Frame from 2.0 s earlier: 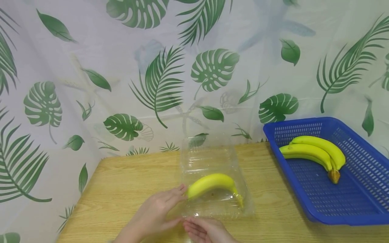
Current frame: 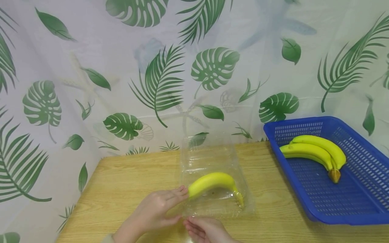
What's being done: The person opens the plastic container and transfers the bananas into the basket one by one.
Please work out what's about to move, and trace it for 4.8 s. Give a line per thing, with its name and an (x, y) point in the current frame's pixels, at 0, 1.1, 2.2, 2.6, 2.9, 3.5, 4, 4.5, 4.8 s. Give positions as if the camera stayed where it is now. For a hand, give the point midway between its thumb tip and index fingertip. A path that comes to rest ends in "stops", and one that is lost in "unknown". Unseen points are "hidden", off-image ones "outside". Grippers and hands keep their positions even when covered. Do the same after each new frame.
clear plastic clamshell container: (217, 192) (217, 193) (217, 192) (217, 191) (217, 190) (217, 189) (216, 187) stops
left hand: (192, 198) (193, 197) (193, 198) (192, 195) (191, 192) (189, 181) (188, 173) (185, 167) (185, 164)

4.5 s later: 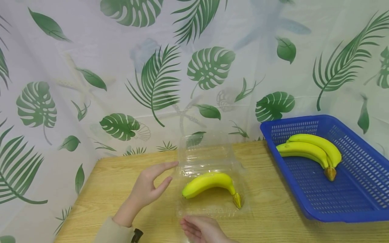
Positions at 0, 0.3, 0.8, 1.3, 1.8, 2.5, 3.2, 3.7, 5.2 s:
left hand: (182, 167) (182, 164) (182, 156) (181, 152) (182, 148) stops
right hand: (190, 209) (190, 209) (190, 209) (190, 209) (190, 209) (190, 209) (190, 213) (190, 215) (201, 198)

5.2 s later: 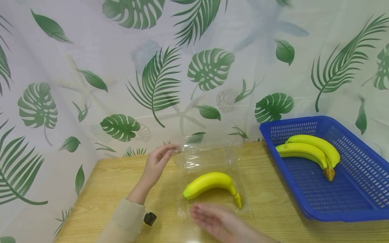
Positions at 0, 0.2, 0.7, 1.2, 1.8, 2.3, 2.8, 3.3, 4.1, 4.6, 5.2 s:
right hand: (202, 198) (206, 194) (215, 184) (220, 178) (226, 172) (230, 167) (232, 165) (231, 166) (230, 168) stops

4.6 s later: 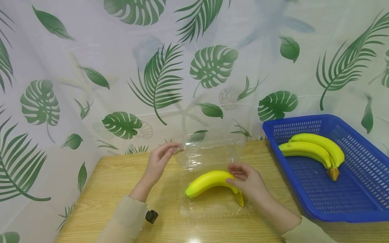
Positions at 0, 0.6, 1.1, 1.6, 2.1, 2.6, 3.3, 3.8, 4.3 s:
right hand: (231, 168) (230, 169) (230, 171) (229, 171) (229, 172) (229, 174) stops

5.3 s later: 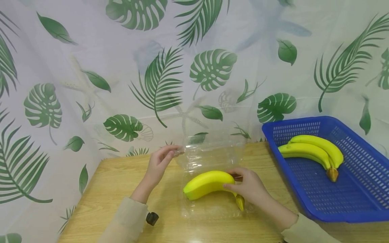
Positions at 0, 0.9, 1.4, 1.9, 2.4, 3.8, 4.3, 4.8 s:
bunch of yellow bananas: (214, 182) (216, 181) (218, 179) (221, 177) (226, 174) (248, 167) (257, 166) (269, 161)
right hand: (228, 175) (229, 172) (232, 170) (234, 168) (239, 165) (260, 158) (270, 156) (281, 153)

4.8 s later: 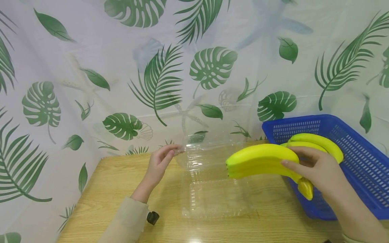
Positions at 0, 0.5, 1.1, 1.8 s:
bunch of yellow bananas: (269, 159) (281, 154) (297, 150) (311, 145)
right hand: (282, 152) (295, 148) (311, 144) (322, 139)

